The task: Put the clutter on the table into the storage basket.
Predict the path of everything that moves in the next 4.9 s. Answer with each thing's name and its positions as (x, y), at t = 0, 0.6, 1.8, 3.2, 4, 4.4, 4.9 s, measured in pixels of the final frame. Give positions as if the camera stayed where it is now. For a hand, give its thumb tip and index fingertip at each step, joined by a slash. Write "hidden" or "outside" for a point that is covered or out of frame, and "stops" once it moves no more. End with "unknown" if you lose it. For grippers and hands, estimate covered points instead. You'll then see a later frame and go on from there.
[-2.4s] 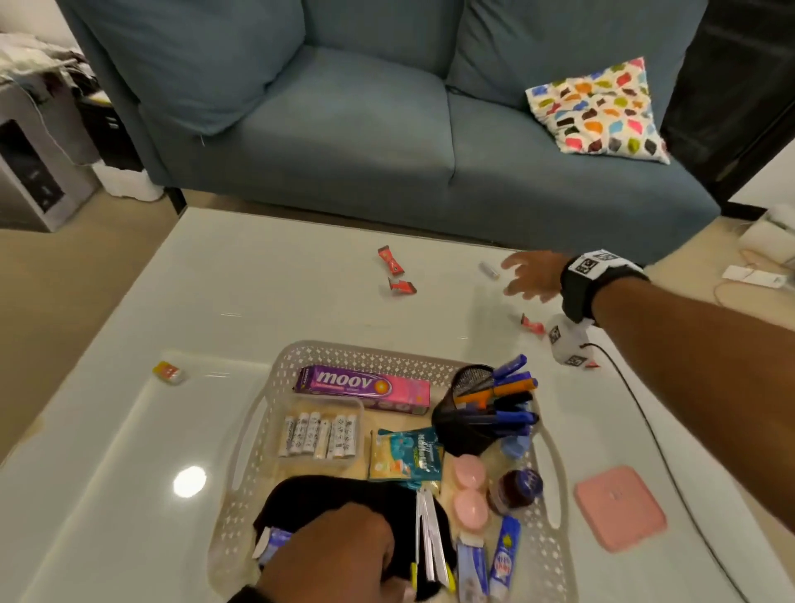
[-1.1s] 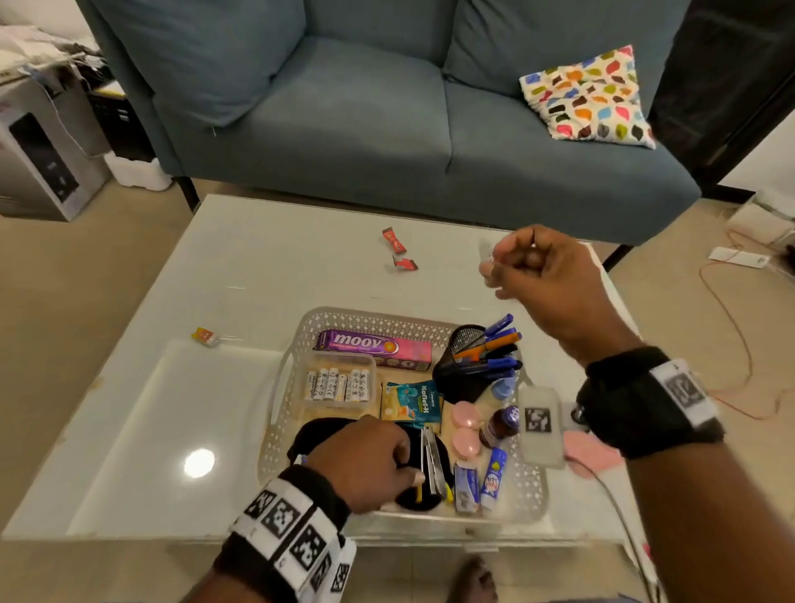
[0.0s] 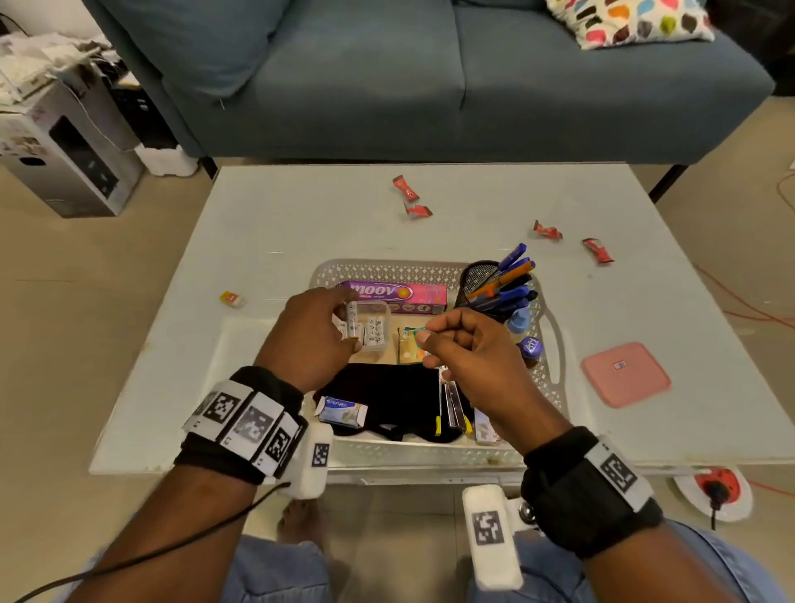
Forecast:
small yellow and orange item: (231, 298) (231, 298) (231, 298) (401, 352) (332, 336) stops
left hand: (359, 345)/(360, 297) (362, 338)/(360, 303) (226, 303)/(228, 284) (396, 354)/(383, 333) (275, 347)/(286, 317) (275, 348)/(286, 317) (314, 324)/(287, 320)
right hand: (426, 335)/(430, 332) (433, 322)/(440, 325) (405, 351)/(412, 357) (401, 340)/(402, 342) (328, 332)/(323, 327) (330, 333)/(334, 321) (406, 224)/(408, 201)

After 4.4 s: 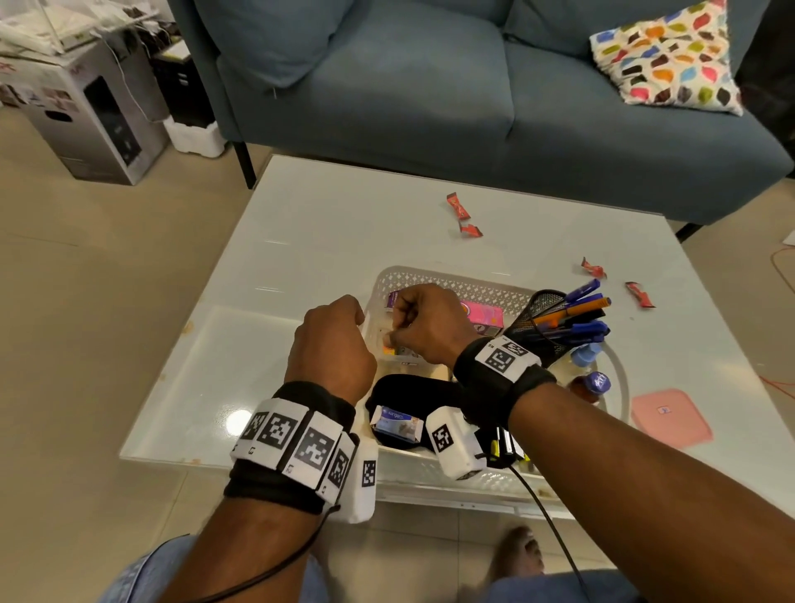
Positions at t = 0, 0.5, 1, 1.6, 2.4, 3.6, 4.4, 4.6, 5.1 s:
red wrapped candy: (471, 230) (471, 230) hidden hidden (476, 359) (414, 382) (370, 393) stops
left hand: (350, 348)/(361, 318) (392, 329)/(365, 322) (397, 325)/(366, 315) (400, 323)/(366, 311) (427, 326)/(416, 315) (355, 351)/(368, 343) (352, 350)/(370, 343) (350, 349)/(369, 344) (477, 404)/(469, 386)
right hand: (391, 340)/(399, 329) (467, 241)/(470, 219) (464, 257)/(461, 248) (459, 262)/(457, 253) (495, 337)/(495, 332) (402, 394)/(416, 398) (380, 392)/(385, 413) (379, 391)/(394, 405) (596, 283)/(587, 294)

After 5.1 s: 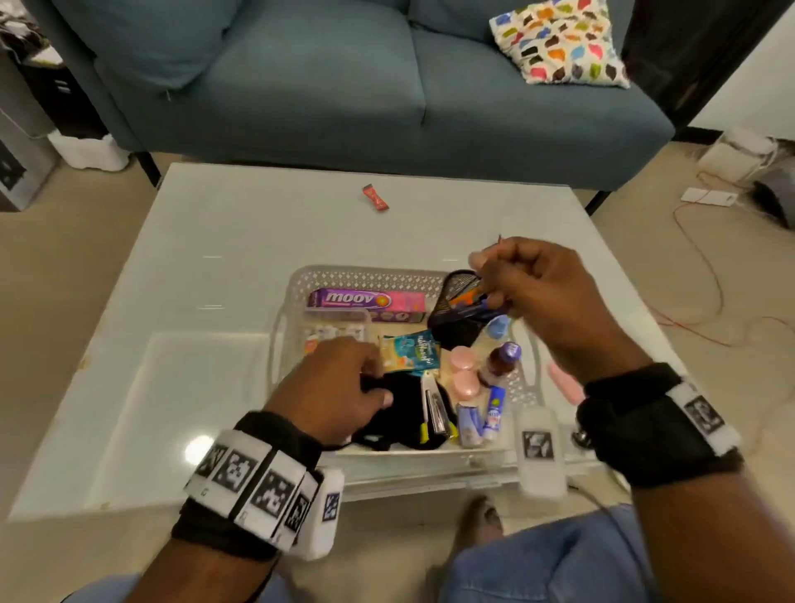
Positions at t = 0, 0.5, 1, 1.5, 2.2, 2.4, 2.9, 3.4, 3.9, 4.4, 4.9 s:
red wrapped candy: (550, 263) (550, 263) (541, 253) (520, 224) (308, 396) stops
red wrapped candy: (375, 198) (375, 198) (375, 198) (375, 198) (375, 198) (375, 198) (375, 198) (375, 198) (368, 235) (353, 309) (335, 342)
left hand: (392, 392)/(383, 377) (426, 411)/(393, 422) (423, 408)/(399, 417) (401, 389)/(393, 387) (260, 354)/(264, 342) (260, 356)/(264, 345) (288, 342)/(274, 324) (304, 325)/(281, 308) (305, 329)/(282, 313) (268, 353)/(272, 312) (319, 324)/(330, 310)
right hand: (480, 260)/(476, 271) (551, 264)/(568, 270) (538, 257)/(541, 266) (502, 255)/(509, 248) (321, 395)/(326, 405) (312, 396)/(331, 402) (349, 227)/(361, 230) (374, 209)/(354, 189) (372, 214)/(369, 210) (346, 311)/(350, 301) (330, 343)/(337, 333)

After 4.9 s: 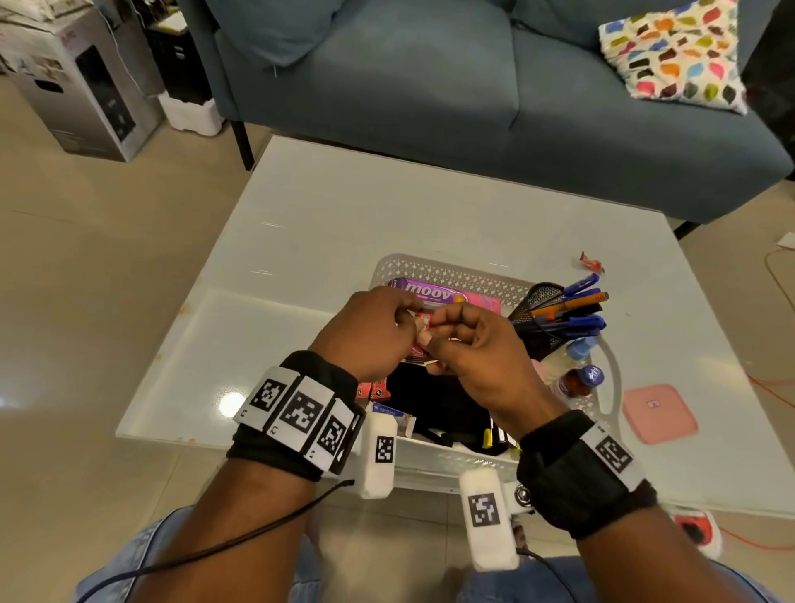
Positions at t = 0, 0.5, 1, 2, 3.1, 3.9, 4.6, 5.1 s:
red wrapped candy: (421, 333) (394, 383) (393, 380) stops
red wrapped candy: (591, 262) (591, 262) (594, 265) (600, 270) (457, 357) (406, 382) stops
left hand: (412, 313)/(422, 301) (401, 360)/(407, 359) (475, 380)/(460, 378) (498, 470)/(489, 456) (456, 344)/(458, 340) (407, 369)/(397, 367) (535, 471)/(512, 459) (520, 475)/(507, 464)
right hand: (422, 333)/(428, 325) (469, 348)/(473, 350) (655, 238)/(647, 237) (599, 270)/(606, 264) (472, 354)/(463, 349) (485, 345)/(482, 349) (636, 399)/(674, 383) (615, 414)/(662, 389)

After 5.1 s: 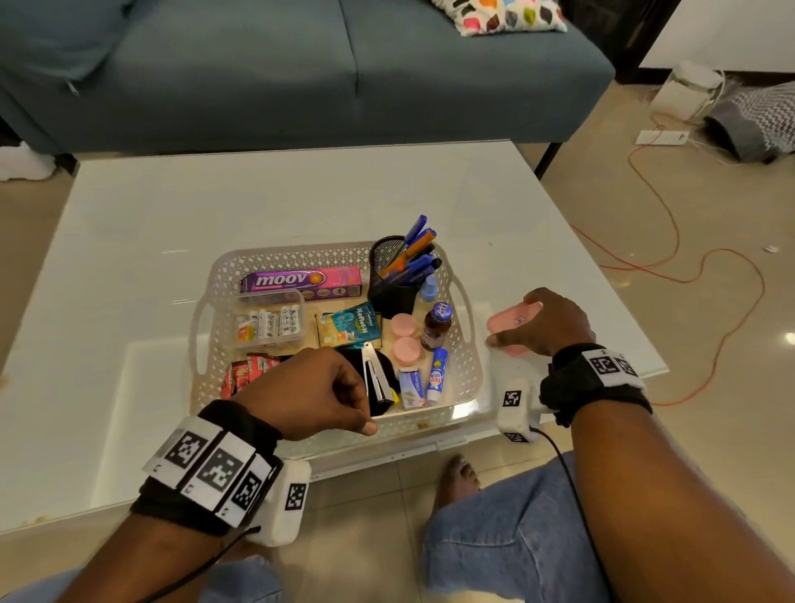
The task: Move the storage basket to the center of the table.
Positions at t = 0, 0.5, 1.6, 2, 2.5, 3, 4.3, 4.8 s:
red wrapped candy: (241, 375) (241, 375) (241, 375) (241, 375) (241, 375) (241, 375) (241, 375) (246, 395)
pink square lid: (514, 323) (513, 238) (242, 298) (235, 314) (259, 313) (275, 312) (266, 322) (283, 312)
left hand: (380, 428)/(368, 422) (366, 383)/(351, 381) (180, 307)/(176, 289) (182, 328)/(200, 296) (233, 322)/(238, 305) (260, 308)/(250, 304) (267, 341)/(262, 321) (298, 255)/(311, 255)
right hand: (488, 338)/(527, 302) (463, 231)/(518, 198) (249, 330)/(265, 272) (256, 338)/(260, 280) (264, 343)/(277, 297) (268, 337)/(277, 308) (381, 403)/(371, 438) (373, 406)/(363, 427)

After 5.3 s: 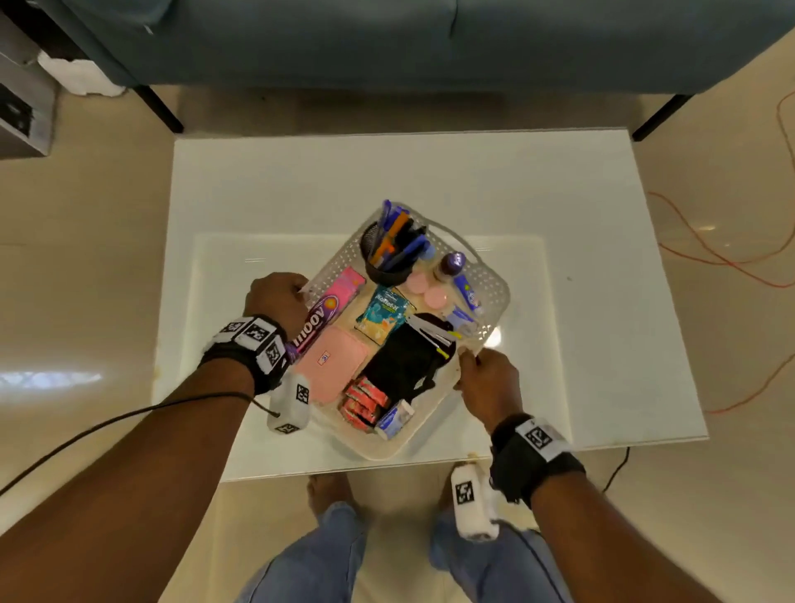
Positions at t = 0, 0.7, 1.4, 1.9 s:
white perforated storage basket: (389, 331) (343, 300) (222, 202) (210, 189)
red wrapped candy: (354, 419) (361, 396) (287, 292) (272, 280)
red wrapped candy: (360, 409) (356, 381) (272, 277) (258, 265)
red wrapped candy: (366, 399) (356, 370) (266, 267) (253, 255)
red wrapped candy: (373, 392) (358, 359) (266, 257) (252, 246)
pink square lid: (330, 364) (308, 352) (212, 259) (197, 245)
left hand: (296, 297)/(303, 292) (248, 305)/(254, 298) (131, 238)/(146, 226) (114, 224)/(131, 209)
right hand: (462, 341)/(455, 364) (413, 314)/(416, 294) (293, 193)/(299, 178) (280, 182)/(292, 169)

